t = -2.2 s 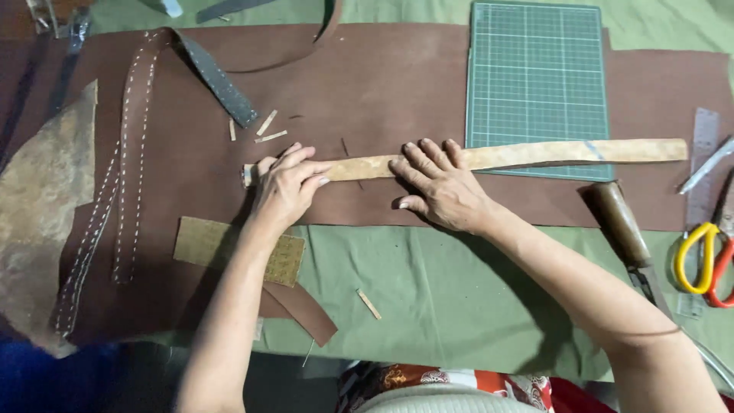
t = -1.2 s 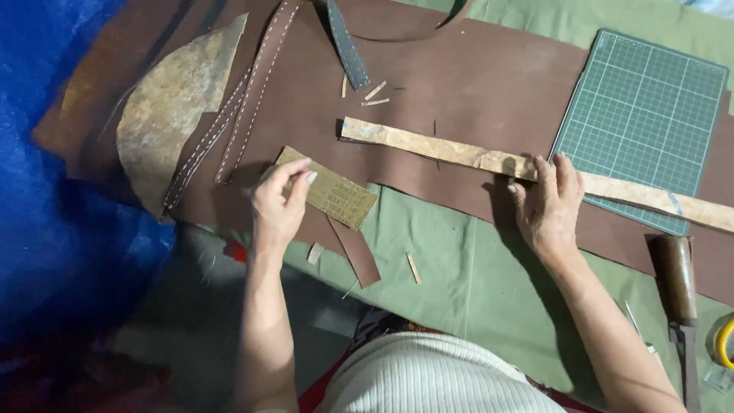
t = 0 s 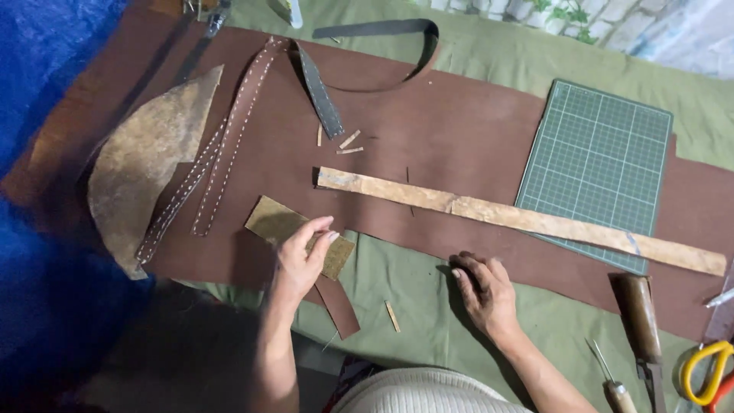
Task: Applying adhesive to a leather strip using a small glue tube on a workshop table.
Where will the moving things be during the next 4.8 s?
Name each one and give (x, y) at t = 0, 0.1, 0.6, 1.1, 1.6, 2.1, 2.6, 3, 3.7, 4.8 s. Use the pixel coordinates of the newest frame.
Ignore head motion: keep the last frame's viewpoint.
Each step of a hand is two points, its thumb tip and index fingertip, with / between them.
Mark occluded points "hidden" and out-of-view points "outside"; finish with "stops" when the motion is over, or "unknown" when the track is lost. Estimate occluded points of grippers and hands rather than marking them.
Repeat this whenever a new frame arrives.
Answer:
small translucent glue tube: (294, 13) (294, 13) (294, 13) outside (408, 236) (452, 317) (491, 302) (454, 282) (466, 248) (486, 245)
pink glue cap: hidden hidden outside outside (404, 230) (454, 323) (491, 297) (433, 257) (442, 204) (464, 169)
left hand: (333, 234)/(332, 218) (328, 213)/(326, 200) (306, 5)/outside outside (425, 251)/(427, 224) (470, 343)/(475, 314) (506, 318)/(505, 290) (456, 286)/(454, 257) (464, 219)/(465, 201) (463, 171)/(474, 154)
right hand: (455, 273)/(455, 259) (457, 272)/(456, 259) (466, 276)/(463, 265) (466, 276)/(465, 267) (448, 281)/(460, 260) (615, 300)/(654, 275) (506, 330)/(519, 286) (458, 302)/(456, 271) (470, 266)/(465, 247) (501, 255)/(496, 240)

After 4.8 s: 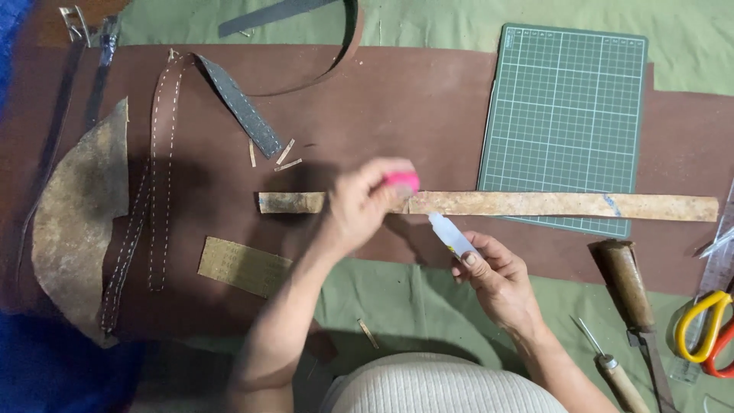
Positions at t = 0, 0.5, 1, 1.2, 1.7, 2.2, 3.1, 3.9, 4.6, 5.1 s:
small translucent glue tube: (454, 240) (464, 234) (451, 240) (429, 245) (386, 226) (317, 200) (295, 196) (283, 207) (280, 202) (285, 207)
pink glue cap: (401, 181) (401, 94) stops
left hand: (402, 183)/(409, 162) (402, 100)/(404, 89) (349, 218)/(339, 200) (339, 222)/(319, 203) (337, 228)/(314, 209) (339, 235)/(318, 211) (341, 235)/(320, 211) (337, 230)/(321, 218) (338, 232)/(318, 214) (343, 231)/(322, 214)
right hand: (467, 254)/(462, 236) (481, 249)/(470, 233) (474, 245)/(459, 239) (451, 247)/(438, 245) (405, 223)/(396, 221) (319, 204)/(324, 195) (301, 199)/(294, 184) (294, 208)/(282, 199) (293, 205)/(279, 196) (300, 207)/(287, 201)

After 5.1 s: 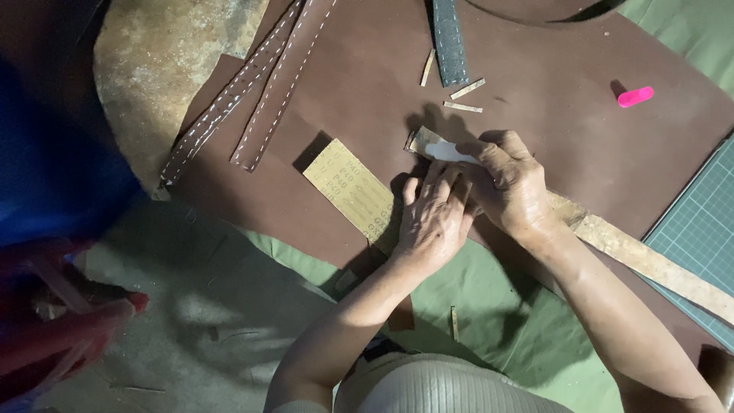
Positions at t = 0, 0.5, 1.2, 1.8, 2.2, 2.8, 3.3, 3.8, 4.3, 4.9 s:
small translucent glue tube: (450, 153) (453, 149) (453, 149) (452, 148) (474, 151) (466, 156) (454, 160) (462, 163) (478, 174) (486, 168)
left hand: (483, 208)/(470, 178) (485, 205)/(471, 173) (451, 189)/(453, 179) (421, 158)/(433, 135) (420, 155)/(431, 133) (418, 154)/(432, 132) (413, 152)/(428, 135) (413, 152)/(431, 132) (420, 154)/(433, 131) (420, 154)/(433, 131)
right hand: (466, 161)/(460, 147) (466, 159)/(462, 144) (459, 156)/(463, 145) (460, 157)/(463, 144) (479, 159)/(482, 148) (476, 167)/(476, 154) (466, 172)/(467, 161) (470, 177)/(475, 165) (491, 186)/(489, 174) (501, 180)/(498, 169)

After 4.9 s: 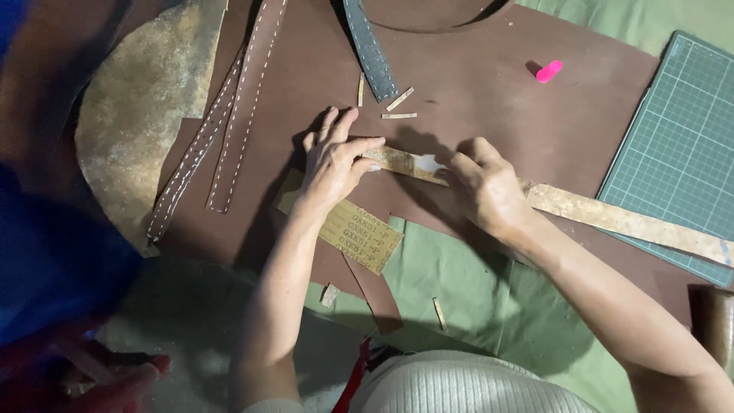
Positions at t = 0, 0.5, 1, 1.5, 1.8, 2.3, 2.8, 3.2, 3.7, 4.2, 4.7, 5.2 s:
small translucent glue tube: (431, 164) (464, 172) (475, 168) (477, 170) (516, 188) (505, 188) (485, 185) (479, 183) (519, 196) (531, 191) (525, 186) (531, 180)
right hand: (447, 172)/(441, 162) (478, 175)/(476, 169) (489, 177)/(486, 169) (493, 181)/(487, 169) (528, 197)/(525, 185) (522, 198)/(516, 185) (502, 195)/(495, 184) (498, 195)/(490, 186) (537, 208)/(530, 197) (542, 203)/(542, 191) (541, 196)/(537, 183) (542, 189)/(541, 177)

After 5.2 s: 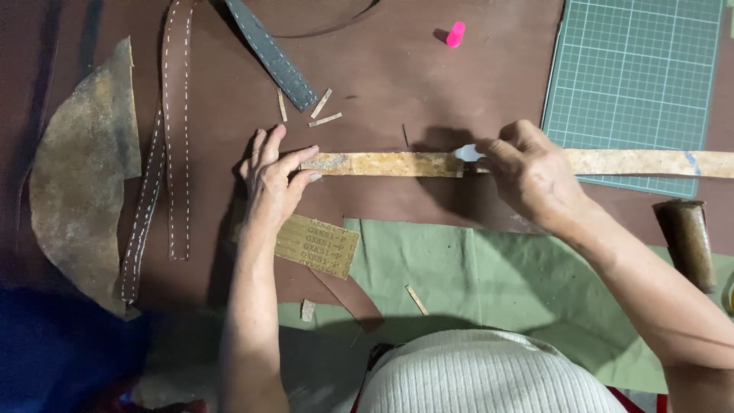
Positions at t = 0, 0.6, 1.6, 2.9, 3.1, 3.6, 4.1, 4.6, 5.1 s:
small translucent glue tube: (471, 153) (473, 161) (540, 161) (553, 156) (529, 162) (509, 163) (513, 162) (519, 166) (554, 169)
left hand: (318, 173)/(317, 150) (317, 173)/(316, 150) (388, 170)/(380, 135) (478, 175)/(478, 146) stops
right hand: (484, 159)/(479, 148) (488, 169)/(479, 155) (549, 170)/(556, 152) (564, 164)/(562, 150) (543, 171)/(537, 159) (528, 174)/(518, 158) (527, 170)/(519, 155) (532, 175)/(521, 159) (566, 183)/(564, 167)

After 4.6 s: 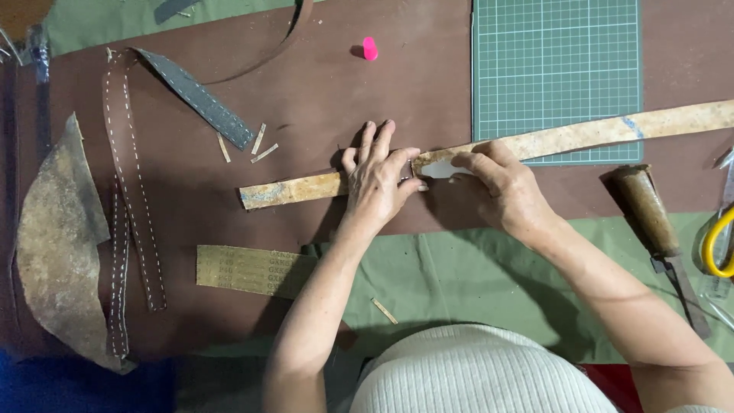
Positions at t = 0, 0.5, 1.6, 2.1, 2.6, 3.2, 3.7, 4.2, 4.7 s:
small translucent glue tube: (446, 170) (483, 166) (521, 149) (538, 144) (539, 149) (582, 139) (536, 154) (510, 162) (557, 159)
right hand: (461, 176)/(445, 164) (497, 177)/(490, 162) (537, 161)/(530, 142) (547, 161)/(546, 139) (551, 168)/(551, 146) (585, 157)/(597, 141) (539, 181)/(550, 160) (517, 186)/(524, 165) (557, 183)/(570, 157)

